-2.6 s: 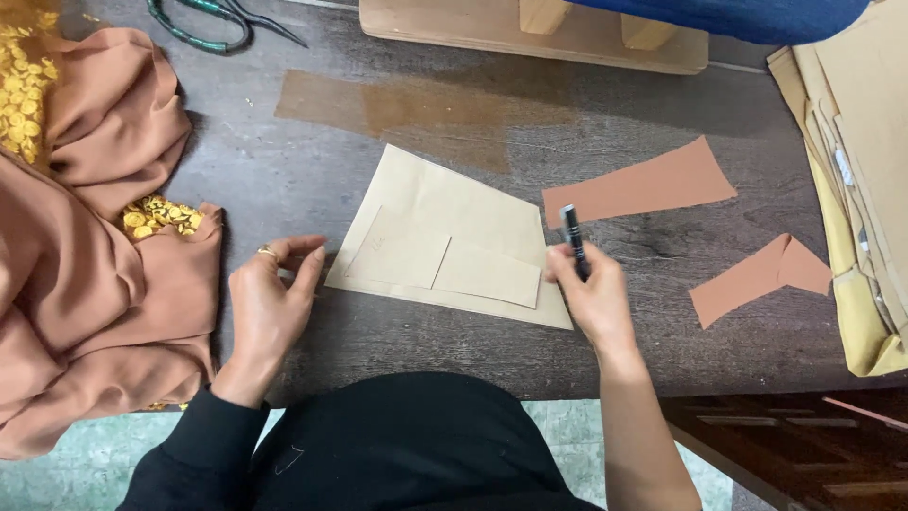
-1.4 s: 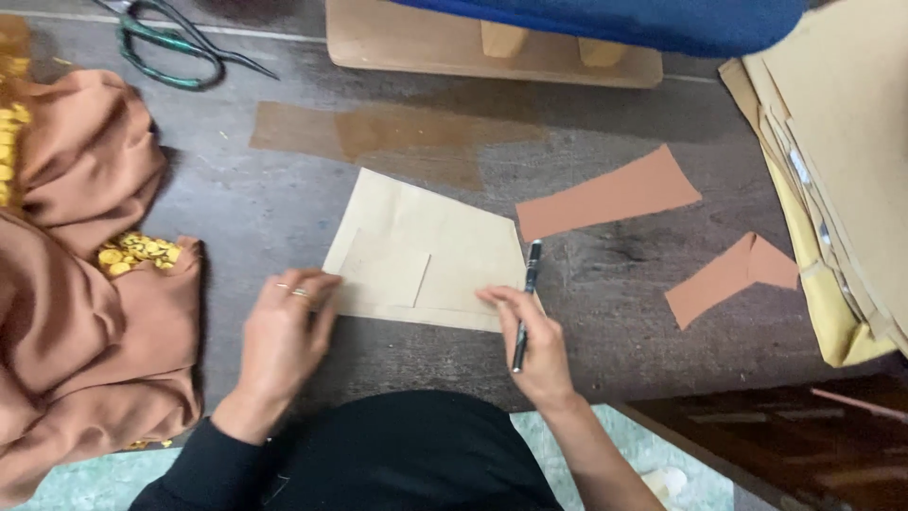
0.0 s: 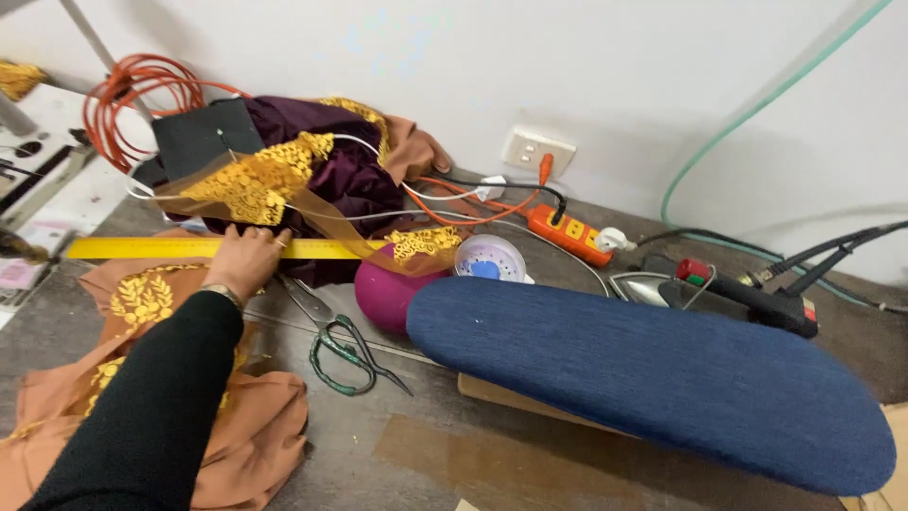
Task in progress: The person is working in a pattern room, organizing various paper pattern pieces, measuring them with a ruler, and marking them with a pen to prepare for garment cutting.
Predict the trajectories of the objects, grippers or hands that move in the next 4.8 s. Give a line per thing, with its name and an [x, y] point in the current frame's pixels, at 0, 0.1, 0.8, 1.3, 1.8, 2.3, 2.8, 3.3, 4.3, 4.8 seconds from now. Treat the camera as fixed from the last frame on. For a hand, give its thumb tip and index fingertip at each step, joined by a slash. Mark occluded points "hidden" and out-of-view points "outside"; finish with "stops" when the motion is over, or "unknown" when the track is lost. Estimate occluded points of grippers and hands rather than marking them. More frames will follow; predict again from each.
yellow ruler: [227, 248] [220, 248] [283, 459] outside outside outside outside outside stops

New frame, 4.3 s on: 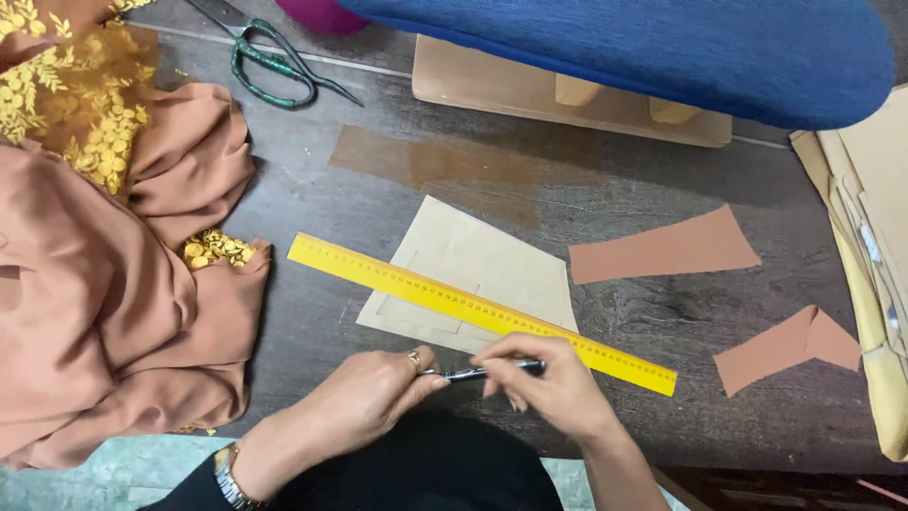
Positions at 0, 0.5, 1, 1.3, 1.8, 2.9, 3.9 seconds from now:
black pen: [497, 370] [526, 380] [679, 298] [583, 291] [495, 259] [465, 256] [468, 257]
black pen cap: [451, 376] [352, 272] [268, 183] [303, 175] [304, 183] stops
yellow ruler: [480, 312] [480, 312] [480, 312] [480, 312] [476, 301] [465, 302] [466, 301]
left hand: [445, 386]/[424, 384] [483, 399]/[471, 434] [290, 185]/[266, 188] [315, 195]/[306, 179] [427, 335]/[440, 300] [442, 333]/[459, 300] [449, 337]/[465, 300]
right hand: [484, 366]/[470, 362] [561, 328]/[511, 383] [734, 276]/[667, 281] [567, 284]/[568, 270] [477, 262]/[474, 245] [447, 255]/[439, 246] [452, 256]/[443, 248]

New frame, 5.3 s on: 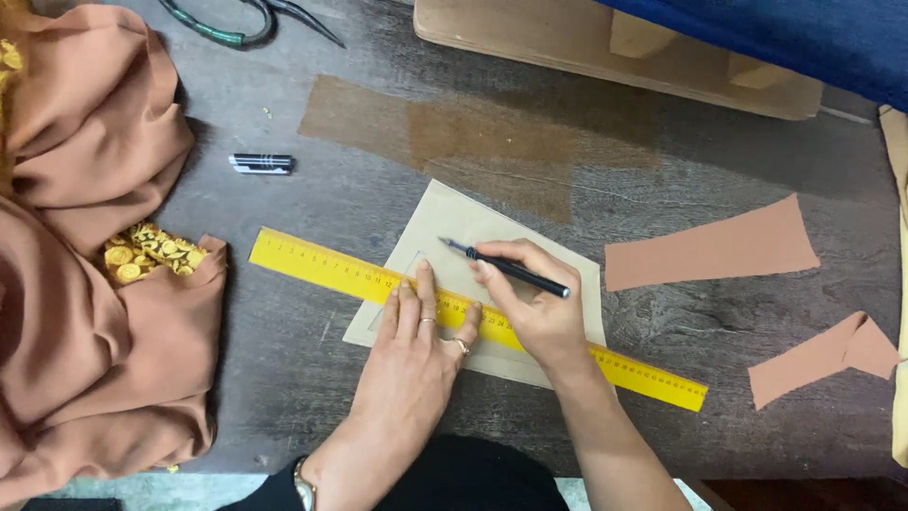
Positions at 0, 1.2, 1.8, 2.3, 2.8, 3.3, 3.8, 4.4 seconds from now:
black pen: [506, 268] [496, 279] [481, 275] [509, 278] [496, 278] [504, 281] [558, 306] [608, 324]
left hand: [452, 354]/[478, 306] [449, 348]/[478, 302] [445, 344]/[465, 301] [454, 352]/[478, 303] [456, 355]/[479, 305] [455, 353]/[482, 304] [454, 356]/[480, 310] [456, 333]/[474, 293]
right hand: [481, 267]/[477, 252] [473, 274]/[471, 268] [456, 268]/[454, 262] [481, 271]/[477, 264] [470, 274]/[466, 266] [480, 277]/[474, 271] [529, 298]/[524, 290] [587, 315]/[569, 299]

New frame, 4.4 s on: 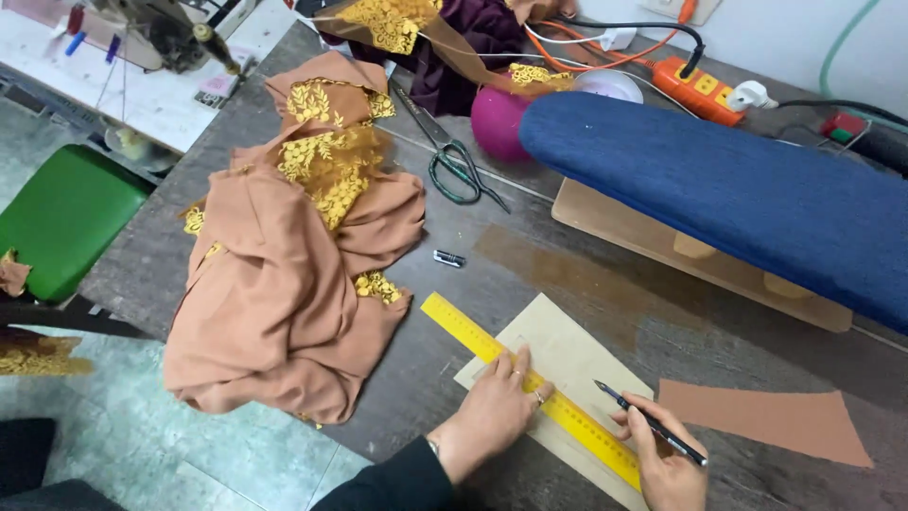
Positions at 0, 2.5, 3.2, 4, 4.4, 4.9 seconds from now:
black pen: [651, 423] outside [661, 461] [665, 434] [623, 371] [651, 392]
yellow ruler: [541, 395] [563, 282] stops
narrow tan paper pattern piece: hidden hidden [548, 401] [526, 418] [434, 371] [403, 390]
left hand: [529, 408]/[549, 383] [554, 234]/[555, 225] [525, 376]/[531, 330] [526, 403]/[524, 391] [425, 347]/[422, 330] [386, 364]/[387, 352]
right hand: [635, 409]/[623, 398] outside [628, 470]/[653, 460] [633, 444]/[655, 432] [610, 403]/[626, 369] [630, 394]/[629, 384]

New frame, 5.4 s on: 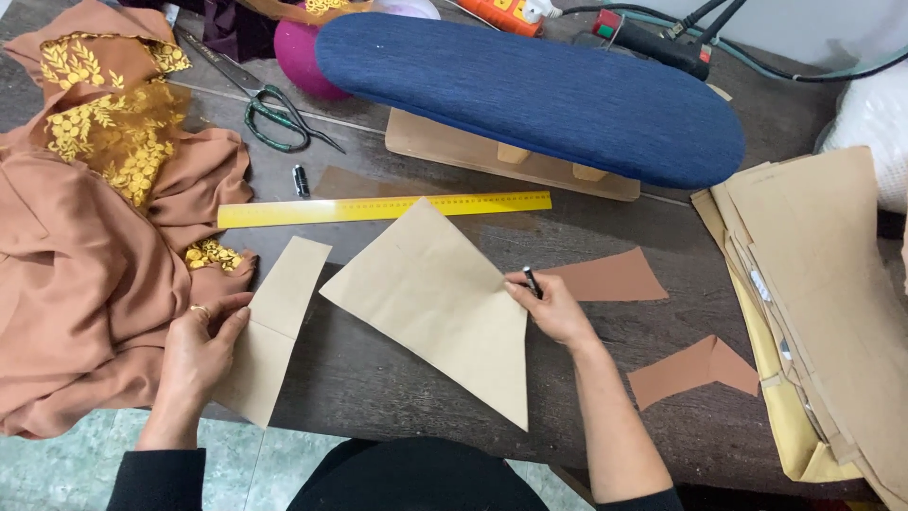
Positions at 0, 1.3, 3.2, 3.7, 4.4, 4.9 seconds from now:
black pen: [533, 284] [385, 246] outside outside outside outside
large four-sided tan paper sheet: [437, 305] [276, 271] outside outside outside outside
narrow tan paper pattern piece: [274, 332] [303, 369] hidden hidden hidden hidden
left hand: [243, 311]/[253, 300] [214, 332]/[230, 323] unknown
right hand: [506, 287]/[500, 282] [349, 242]/[348, 238] outside outside outside outside

